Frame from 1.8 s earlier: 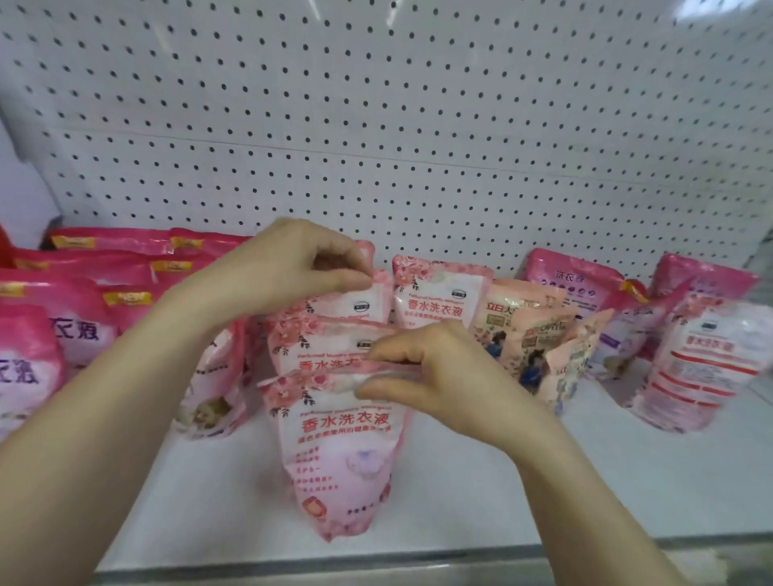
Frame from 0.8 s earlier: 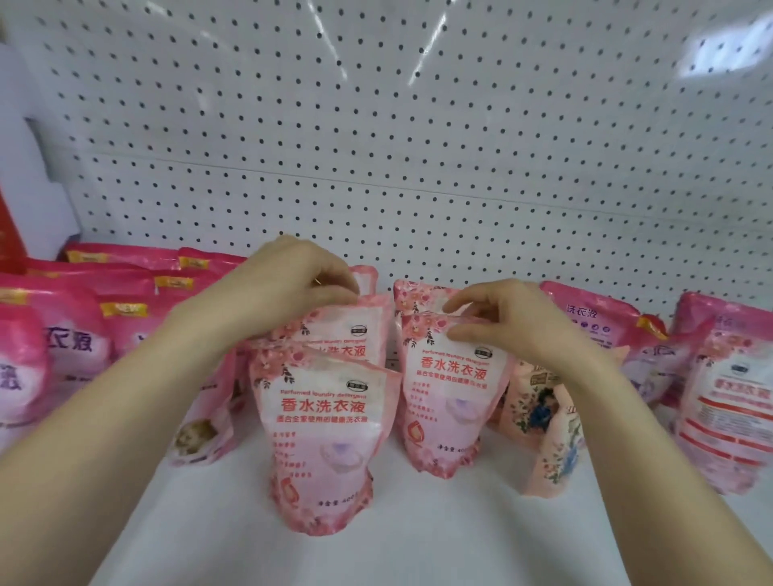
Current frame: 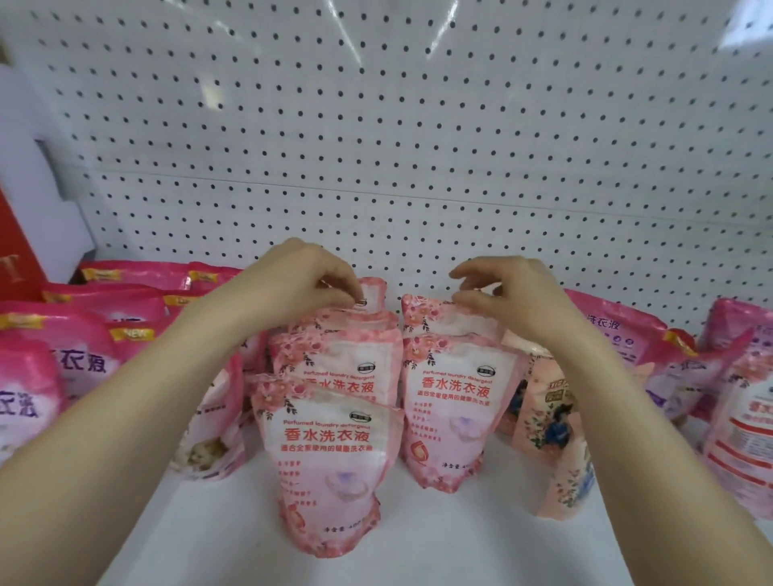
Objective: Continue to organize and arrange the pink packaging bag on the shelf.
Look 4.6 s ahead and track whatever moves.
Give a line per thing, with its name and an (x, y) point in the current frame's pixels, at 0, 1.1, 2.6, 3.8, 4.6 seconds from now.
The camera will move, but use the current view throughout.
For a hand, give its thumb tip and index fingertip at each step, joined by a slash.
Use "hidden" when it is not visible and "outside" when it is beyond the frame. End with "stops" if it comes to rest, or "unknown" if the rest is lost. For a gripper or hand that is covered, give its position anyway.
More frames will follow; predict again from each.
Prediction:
light pink floral detergent pouch: (746, 433) (746, 433) outside (760, 530) (466, 483)
left hand: (359, 305)/(366, 298) (354, 295)/(363, 281) (713, 538)/(712, 488) (591, 509)/(621, 466) (362, 389)/(350, 388)
right hand: (448, 298)/(446, 282) (480, 295)/(469, 287) outside outside (487, 404)/(489, 376)

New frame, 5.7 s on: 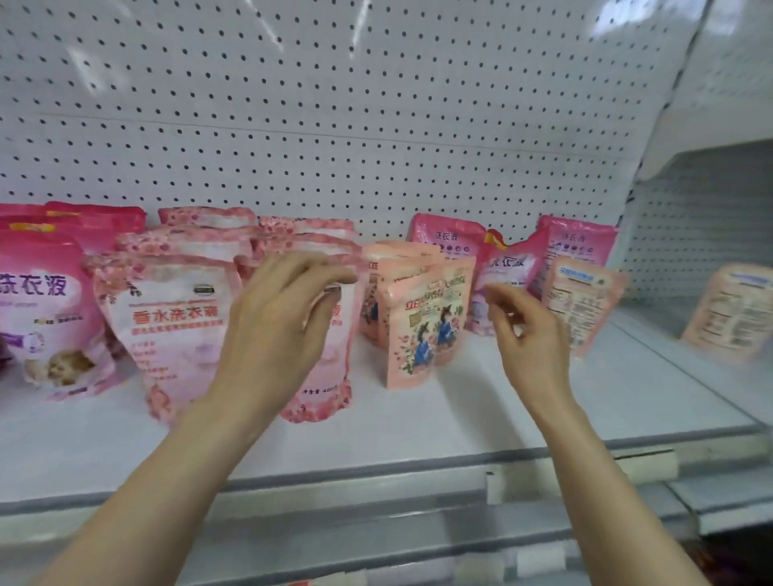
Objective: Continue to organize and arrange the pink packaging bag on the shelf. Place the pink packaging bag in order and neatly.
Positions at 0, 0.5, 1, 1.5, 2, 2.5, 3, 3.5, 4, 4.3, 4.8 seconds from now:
hot pink baby detergent pouch: (505, 272) (505, 272) (530, 294) (502, 338) (500, 340) (490, 333) (471, 329) (468, 332) (421, 369) (243, 457) outside
hot pink baby detergent pouch: (444, 242) (444, 242) (444, 242) (444, 242) (501, 253) (558, 316) (567, 318) (577, 321) (559, 338) (463, 389) (164, 410)
small peach detergent pouch: (580, 304) (576, 308) (594, 307) (600, 304) stops
left hand: (327, 294)/(340, 277) (520, 301)/(526, 270) (554, 257)/(545, 258) (521, 286)/(518, 275) (522, 325)/(499, 306) (516, 338)/(484, 315) (513, 367)/(470, 333) (502, 353)/(477, 333) (452, 395)/(421, 371) (261, 510)/(219, 466) outside
right hand: (496, 307)/(484, 287) (596, 307)/(600, 297) (619, 303)/(616, 298) (546, 259)/(543, 240) (525, 266)/(531, 287) (600, 293)/(576, 293) (564, 290)/(544, 312) (567, 326)/(563, 306) (549, 348)/(549, 318) (436, 414)/(461, 360) (102, 458)/(170, 383)

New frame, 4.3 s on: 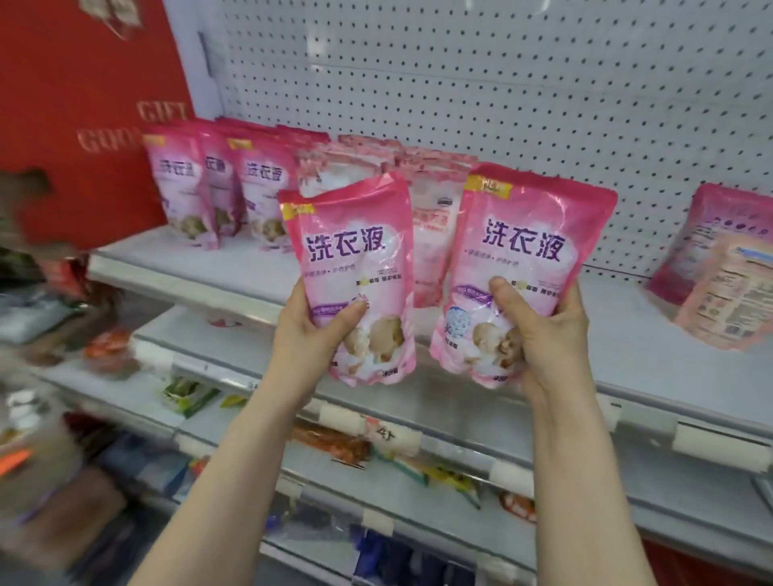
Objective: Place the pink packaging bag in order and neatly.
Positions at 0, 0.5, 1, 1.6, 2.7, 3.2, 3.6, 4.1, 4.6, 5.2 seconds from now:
hot pink baby detergent pouch: (358, 280) (142, 242) (111, 189) (139, 190) (155, 196) (145, 192) stops
hot pink baby detergent pouch: (517, 275) (313, 235) (243, 196) (232, 198) (239, 203) stops
left hand: (361, 305)/(344, 276) (150, 262)/(134, 235) (116, 203)/(99, 181) (124, 203)/(122, 177) (167, 244)/(116, 173) (133, 210)/(114, 164) (197, 231)/(207, 205) (429, 315)/(446, 285) (686, 328)/(704, 283) (737, 269)/(740, 240)
right hand: (490, 287)/(524, 257) (291, 249)/(329, 224) (228, 202)/(250, 185) (248, 176)/(253, 170) (133, 123)/(147, 142) (169, 148)/(181, 137) (268, 243)/(280, 223) (548, 379)/(569, 343) outside outside

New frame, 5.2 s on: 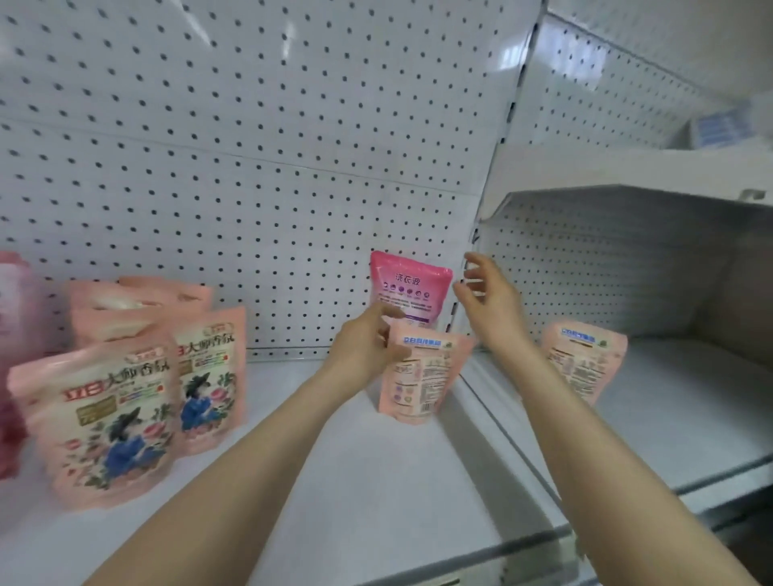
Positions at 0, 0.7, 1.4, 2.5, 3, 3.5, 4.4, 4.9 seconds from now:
hot pink baby detergent pouch: (408, 294) (448, 354) (442, 379) (438, 407) (204, 527) outside hidden outside
small peach detergent pouch: (420, 372) (377, 371) (364, 370) (275, 480) outside hidden hidden hidden
left hand: (405, 351)/(402, 317) (363, 340)/(363, 293) (456, 409)/(428, 367) (258, 486)/(261, 466) outside unknown
right hand: (455, 282)/(465, 256) (476, 330)/(472, 297) (453, 318)/(464, 319) (443, 411)/(436, 392) (147, 583)/(180, 520) unknown

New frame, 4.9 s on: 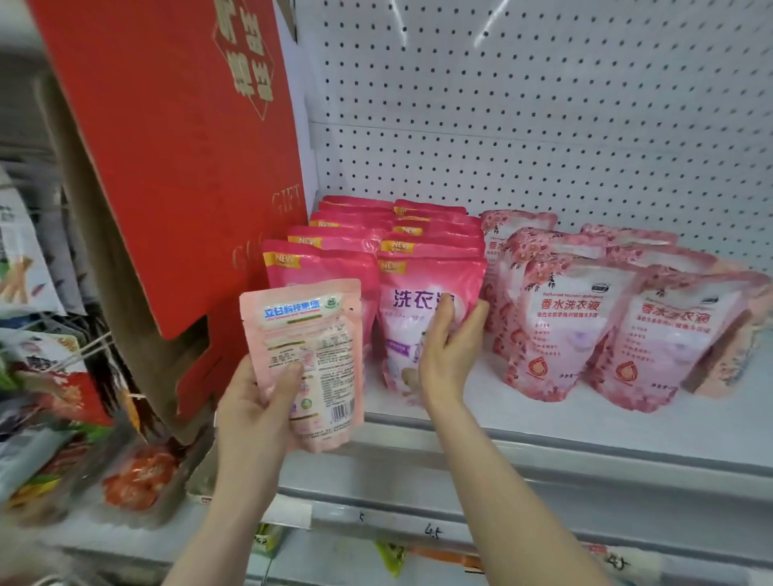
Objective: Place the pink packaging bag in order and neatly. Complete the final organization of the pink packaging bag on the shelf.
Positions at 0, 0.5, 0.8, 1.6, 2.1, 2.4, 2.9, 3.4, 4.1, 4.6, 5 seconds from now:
small peach detergent pouch: (307, 362) (412, 383) (484, 377) outside outside outside outside stops
small peach detergent pouch: (744, 344) (744, 344) (744, 344) (744, 344) (744, 344) (751, 359) (734, 356) (736, 356) (732, 358) (737, 357) (756, 356)
small peach detergent pouch: (725, 284) (725, 284) (725, 284) (725, 284) (725, 284) (725, 284) (725, 284) (725, 284) (725, 284) (741, 282) (772, 278)
small peach detergent pouch: (709, 266) (709, 266) (709, 266) (709, 266) (709, 266) (709, 266) (709, 266) (684, 273) (686, 276) (678, 269) (678, 269)
left hand: (297, 368)/(291, 343) (400, 382)/(394, 354) (542, 466)/(509, 378) (764, 315)/outside outside/(770, 270) (760, 333)/outside (747, 337)/outside (758, 336)/outside (764, 329)/outside (767, 324)/outside outside
right hand: (449, 297)/(451, 307) (448, 332)/(446, 329) (510, 352)/(509, 343) outside outside outside (756, 259)/(745, 257) (723, 263)/(719, 261) (726, 264)/(719, 261) (744, 278)/(742, 277) outside/(771, 295)

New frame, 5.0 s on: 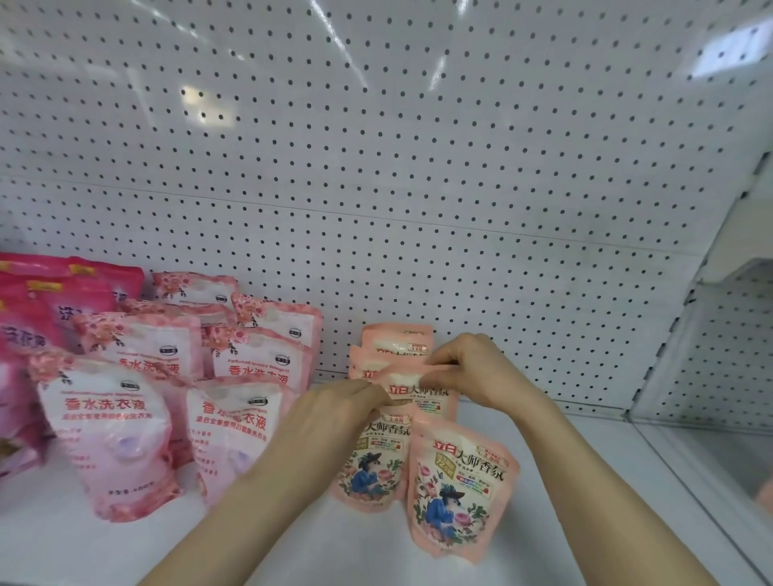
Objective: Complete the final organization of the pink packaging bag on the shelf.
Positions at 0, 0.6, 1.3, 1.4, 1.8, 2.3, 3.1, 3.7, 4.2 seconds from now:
small peach detergent pouch: (458, 487) (444, 487) (405, 501) (404, 503) (436, 520) (436, 520) (436, 520) (436, 520) (396, 437)
small peach detergent pouch: outside outside outside outside outside outside (645, 537) (423, 530) (394, 508)
small peach detergent pouch: (374, 459) (379, 463) (354, 508) hidden hidden hidden hidden hidden hidden
left hand: (381, 410)/(390, 403) (396, 384)/(405, 377) (389, 435)/(397, 426) (384, 440)/(391, 425) (464, 460)/(472, 434) (649, 569)/(645, 533) (676, 569)/(683, 546) outside/(363, 533) outside/(344, 518)
right hand: (418, 383)/(421, 379) (438, 528)/(436, 479) (411, 483)/(414, 443) (415, 491)/(423, 448) (672, 507)/(667, 486) outside (724, 509)/(702, 480) (450, 490)/(463, 510) (427, 458)/(422, 467)

